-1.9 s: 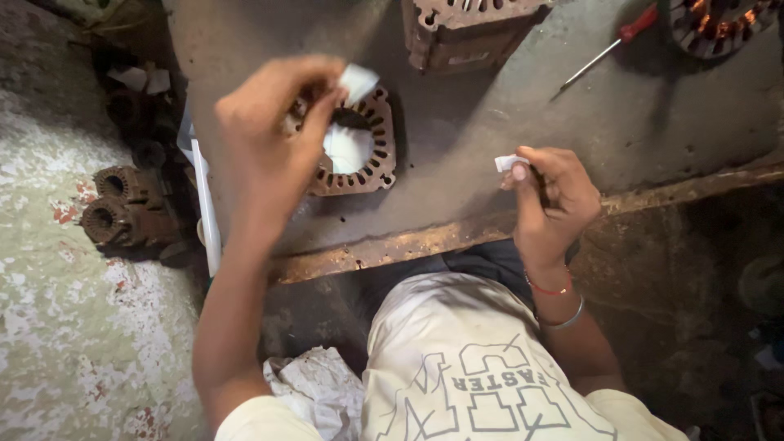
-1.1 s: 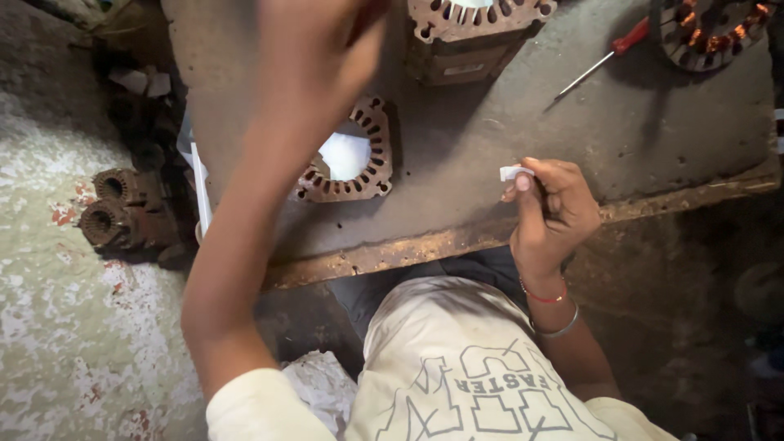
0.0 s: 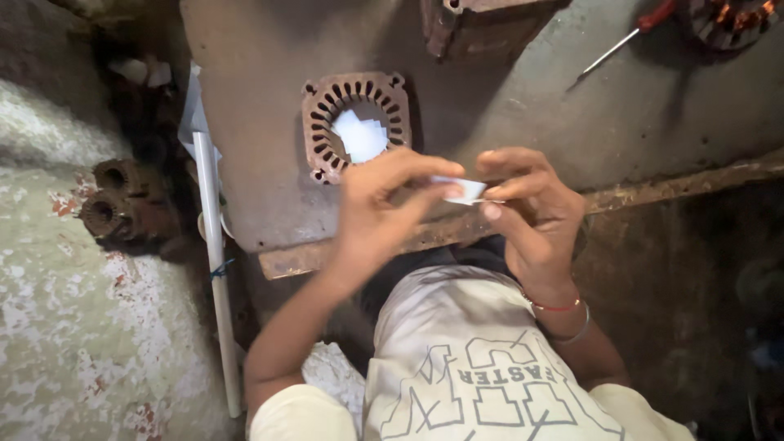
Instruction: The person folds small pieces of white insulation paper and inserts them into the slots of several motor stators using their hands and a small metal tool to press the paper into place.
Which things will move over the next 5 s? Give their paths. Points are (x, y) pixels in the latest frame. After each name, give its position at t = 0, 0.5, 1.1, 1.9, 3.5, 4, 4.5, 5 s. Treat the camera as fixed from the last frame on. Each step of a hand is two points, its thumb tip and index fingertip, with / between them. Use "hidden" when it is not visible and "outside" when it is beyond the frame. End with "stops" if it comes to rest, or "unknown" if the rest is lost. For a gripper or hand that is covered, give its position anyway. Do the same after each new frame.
small flat white-tipped folding tool: (488, 201) hidden hidden hidden (531, 158) (529, 156) (525, 161) hidden
white insulation paper piece: (459, 190) (489, 206) (491, 207) (485, 214) hidden hidden hidden hidden
white insulation paper piece: hidden hidden hidden hidden hidden hidden (373, 120) (501, 185)
left hand: (440, 188)/(449, 167) (472, 212)/(474, 186) (469, 213)/(469, 191) (467, 220)/(464, 201) unknown
right hand: (491, 208)/(499, 202) (500, 205)/(503, 189) (498, 206)/(499, 185) (518, 210)/(489, 207) (536, 157)/(544, 149) (535, 155)/(543, 148) (531, 162)/(537, 155) (505, 190)/(511, 173)

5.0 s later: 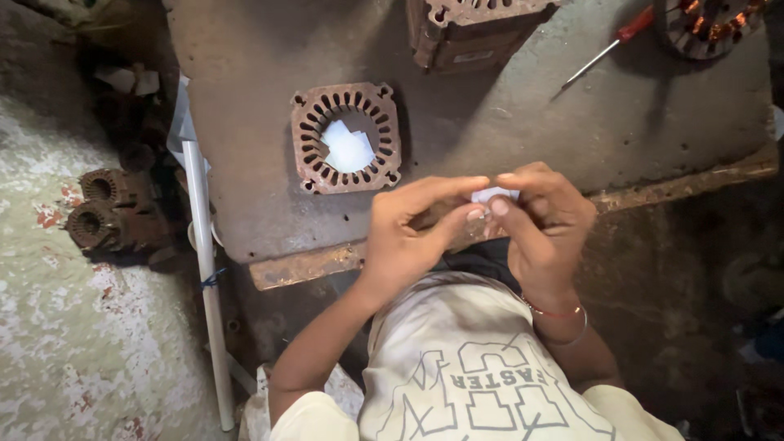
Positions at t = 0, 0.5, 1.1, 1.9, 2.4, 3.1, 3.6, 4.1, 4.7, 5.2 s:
white insulation paper piece: (492, 196) (487, 204) (486, 221) (485, 222) hidden hidden hidden hidden hidden hidden
white insulation paper piece: hidden hidden hidden hidden hidden hidden hidden (473, 210) (482, 216) (479, 229)
left hand: (473, 212)/(478, 183) (467, 206)/(467, 187) (471, 230)/(476, 205) (472, 224)/(472, 206) (451, 60)/(453, 35) (346, 131)/(356, 109) (335, 141)/(341, 133) (441, 209)/(459, 186) (461, 223)/(467, 198) (460, 236)/(468, 207)
right hand: (496, 200)/(502, 184) (498, 202)/(502, 185) (502, 215)/(503, 210) (497, 209)/(495, 205) (528, 152)/(532, 145) (522, 158)/(528, 151) (520, 156)/(527, 151) (485, 219)/(493, 213) (489, 215)/(494, 197) (499, 216)/(498, 211)

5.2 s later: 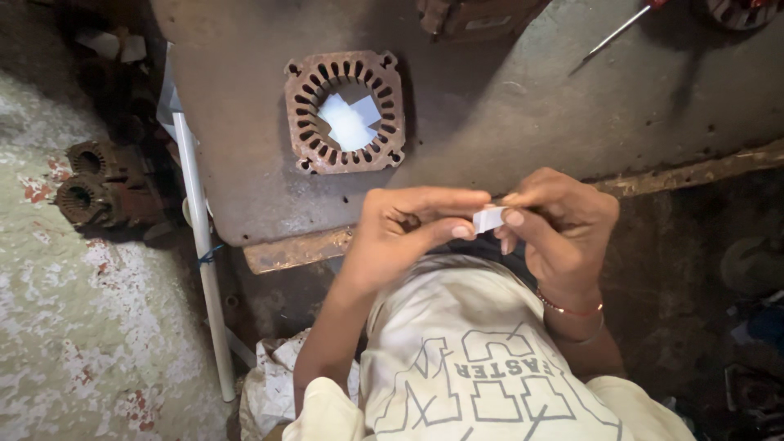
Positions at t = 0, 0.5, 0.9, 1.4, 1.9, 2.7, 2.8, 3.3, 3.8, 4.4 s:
small flat white-tipped folding tool: hidden hidden hidden (543, 145) (548, 147) (538, 147) (536, 147) (507, 181) hidden hidden
white insulation paper piece: hidden hidden hidden hidden hidden hidden hidden (432, 161) (492, 203) (484, 217)
left hand: (468, 226)/(477, 196) (465, 220)/(464, 202) (469, 217)/(471, 198) (467, 60)/(484, 23) unknown
right hand: (510, 206)/(509, 200) (517, 211)/(487, 210) (499, 204)/(495, 201) (557, 146)/(565, 137) (558, 150)/(566, 139) (549, 148)/(556, 140) (549, 149)/(554, 142) (528, 184)/(536, 174) (498, 207)/(505, 188) (504, 211)/(504, 201)

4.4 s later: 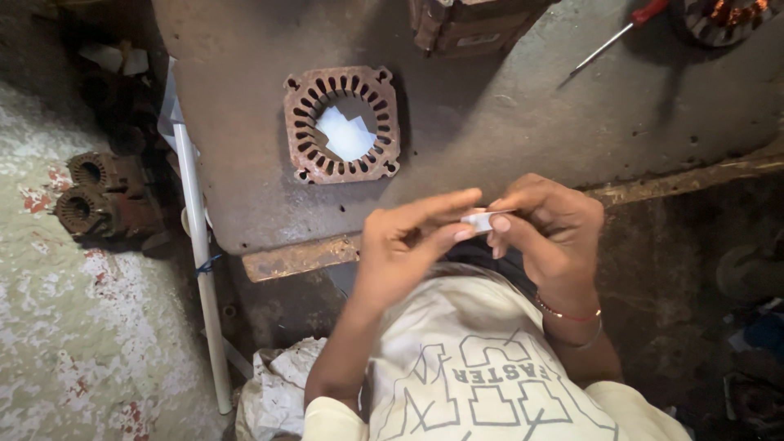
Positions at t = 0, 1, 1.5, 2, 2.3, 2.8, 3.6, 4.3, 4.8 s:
white insulation paper piece: (478, 222) (478, 202) hidden hidden hidden hidden hidden hidden hidden
white insulation paper piece: hidden hidden hidden hidden hidden hidden hidden (370, 188) (390, 205)
left hand: (463, 231)/(470, 201) (459, 217)/(454, 191) unknown
right hand: (497, 216)/(496, 206) (486, 208)/(486, 196) (523, 159)/(531, 154) (529, 162)/(534, 154) (524, 160)/(532, 155) (523, 163)/(530, 158) (519, 162)/(526, 157) stops

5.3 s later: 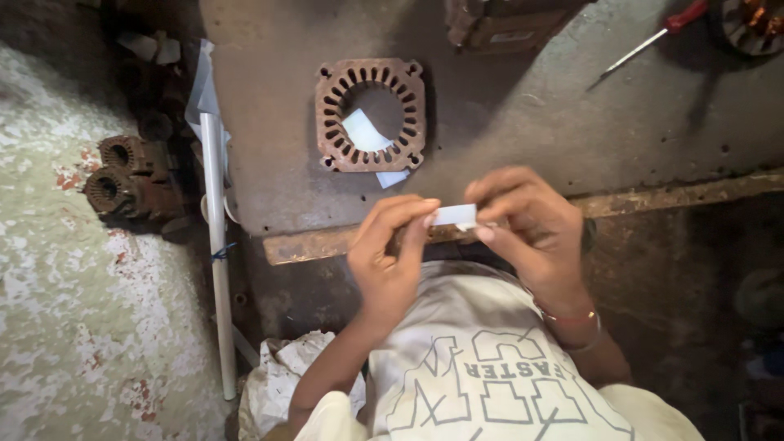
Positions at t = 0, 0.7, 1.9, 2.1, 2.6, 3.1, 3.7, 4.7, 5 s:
small flat white-tipped folding tool: (473, 225) hidden hidden hidden (557, 175) (539, 168) (542, 164) hidden hidden
white insulation paper piece: (454, 216) (485, 210) (487, 222) (491, 221) (519, 165) hidden hidden hidden hidden
white insulation paper piece: (392, 178) (392, 178) (392, 178) (392, 178) (392, 178) (392, 178) (386, 184) (490, 215) (494, 210)
left hand: (426, 217)/(430, 203) (464, 214)/(463, 194) (465, 228)/(462, 213) (470, 229)/(470, 212) (480, 174)/(494, 146) outside (401, 219)/(384, 196) (466, 221)/(470, 202) (475, 216)/(476, 192)
right hand: (485, 222)/(491, 211) (494, 209)/(495, 195) (516, 222)/(489, 214) (504, 221)/(495, 220) (550, 180)/(563, 168) (542, 170)/(550, 163) (546, 165)/(552, 162) (492, 222)/(496, 204) (499, 211)/(503, 194)

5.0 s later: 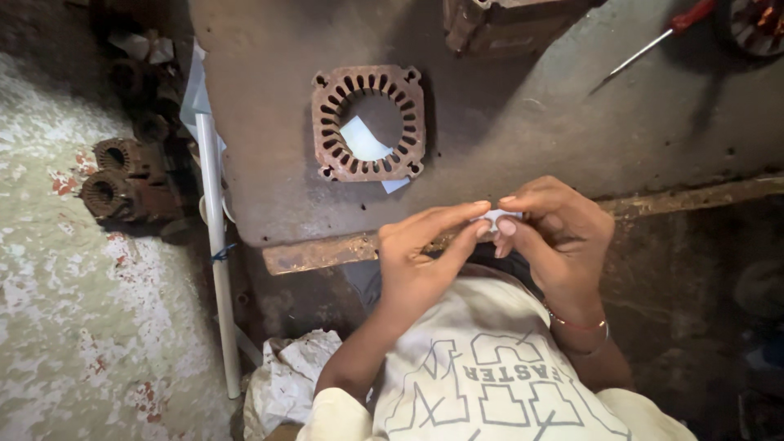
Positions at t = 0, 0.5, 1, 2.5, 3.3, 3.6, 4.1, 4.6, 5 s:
small flat white-tipped folding tool: hidden hidden hidden (531, 170) (526, 164) (515, 192) hidden hidden hidden
white insulation paper piece: (396, 185) (396, 185) (396, 185) (396, 185) (392, 196) (393, 211) (497, 222) (498, 223) (497, 230)
left hand: (479, 227)/(480, 203) (476, 229)/(481, 209) (484, 238)/(484, 219) unknown
right hand: (503, 222)/(508, 205) (506, 223)/(505, 209) (510, 228)/(507, 219) (535, 173)/(544, 162) (532, 164)/(539, 156) (528, 193)/(531, 186) (501, 222)/(508, 202) (504, 221)/(503, 202) (505, 227)/(504, 210)

